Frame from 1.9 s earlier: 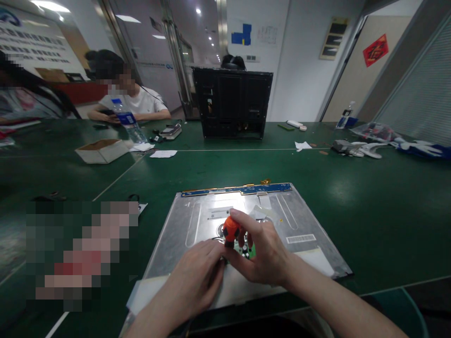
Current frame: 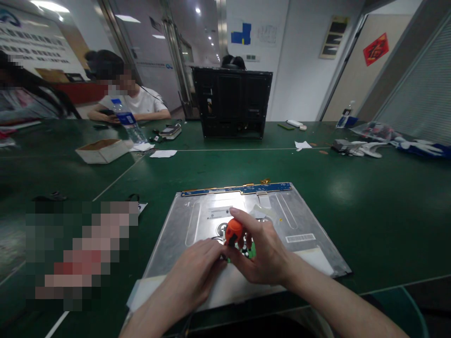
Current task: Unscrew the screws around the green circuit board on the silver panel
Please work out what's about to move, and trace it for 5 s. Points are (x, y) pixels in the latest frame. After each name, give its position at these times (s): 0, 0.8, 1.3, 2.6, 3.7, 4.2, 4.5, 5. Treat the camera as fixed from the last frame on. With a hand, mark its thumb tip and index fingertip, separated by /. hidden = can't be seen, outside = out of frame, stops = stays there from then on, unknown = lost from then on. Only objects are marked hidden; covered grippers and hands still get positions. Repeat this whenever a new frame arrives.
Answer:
orange and black screwdriver: (233, 234) (232, 232) (236, 232) (281, 184) (290, 181) stops
left hand: (221, 261)/(227, 263) (220, 262)/(229, 261) (223, 263)/(231, 260) (235, 209)/(233, 209) (262, 218)/(263, 222) stops
right hand: (229, 250)/(231, 212) (230, 247)/(233, 210) (232, 248)/(237, 210) (279, 178)/(283, 181) (292, 173)/(291, 177) stops

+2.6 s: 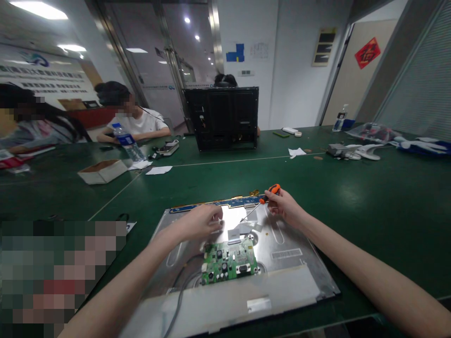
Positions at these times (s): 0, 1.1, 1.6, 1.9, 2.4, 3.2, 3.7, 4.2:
orange and black screwdriver: (266, 197) (274, 193) (273, 195) (273, 195) (272, 195) (274, 197) (268, 206) (267, 213)
left hand: (220, 226)/(219, 225) (248, 234)/(249, 239) (248, 237)/(251, 242) stops
right hand: (263, 191)/(269, 193) (273, 186)/(277, 189) (272, 188)/(276, 189) (271, 188)/(275, 189) (271, 189)/(275, 187) (270, 192)/(276, 180) (265, 209)/(273, 181) (266, 215)/(271, 187)

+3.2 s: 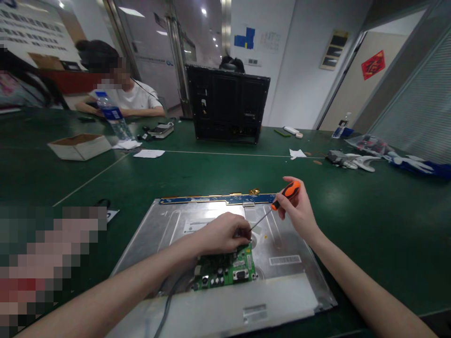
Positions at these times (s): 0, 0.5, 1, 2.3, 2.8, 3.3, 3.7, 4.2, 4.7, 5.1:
orange and black screwdriver: (280, 200) (275, 209) (275, 218) (266, 212) stops
right hand: (277, 194)/(283, 182) (271, 212)/(283, 183) (271, 220)/(283, 191) (266, 223)/(276, 192) (263, 224)/(274, 191) (261, 225)/(275, 193) (263, 226)/(274, 193) (263, 228)/(274, 194) (259, 228)/(274, 196) (263, 228)/(273, 193)

